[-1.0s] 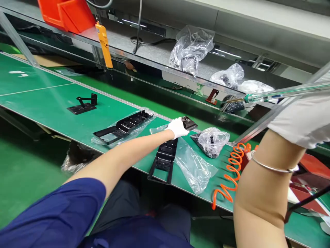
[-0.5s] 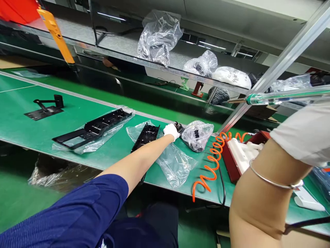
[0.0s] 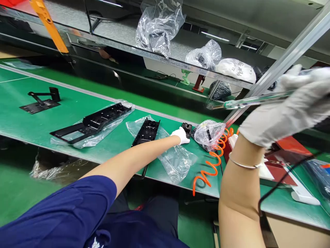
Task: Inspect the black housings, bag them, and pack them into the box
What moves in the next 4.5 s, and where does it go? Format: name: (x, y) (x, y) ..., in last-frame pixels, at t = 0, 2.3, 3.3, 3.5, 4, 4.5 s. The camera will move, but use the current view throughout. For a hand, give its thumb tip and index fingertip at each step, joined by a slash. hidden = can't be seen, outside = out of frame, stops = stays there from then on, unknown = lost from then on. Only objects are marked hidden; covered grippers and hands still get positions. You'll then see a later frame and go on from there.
long black plastic housing: (145, 136) (143, 148) stops
green-handled soldering iron: (253, 101) (187, 126) stops
left hand: (189, 141)/(181, 130) (135, 144)/(137, 139) (137, 147)/(138, 140) (135, 148)/(136, 140) (133, 147)/(134, 140) (131, 150)/(132, 145)
right hand: (302, 79)/(292, 81) (173, 146)/(172, 144) (206, 135)/(209, 136) (209, 135)/(209, 137) (209, 134)/(210, 134) (184, 153)/(182, 154)

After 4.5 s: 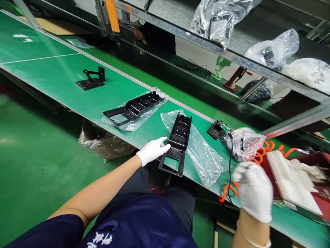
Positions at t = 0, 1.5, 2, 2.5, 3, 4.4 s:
long black plastic housing: (177, 143) (179, 146) (178, 142) (179, 140) (173, 161) (176, 161)
empty clear plastic bag: (200, 152) (168, 139) (165, 133) (175, 132) stops
left hand: (170, 144)/(167, 138) (168, 148)/(172, 140) (167, 148)/(166, 127) (172, 150)/(163, 128) (125, 137)/(131, 139) unknown
right hand: (231, 164)/(225, 162) (198, 162)/(195, 165) (195, 170)/(192, 172) (208, 168)/(204, 173) unknown

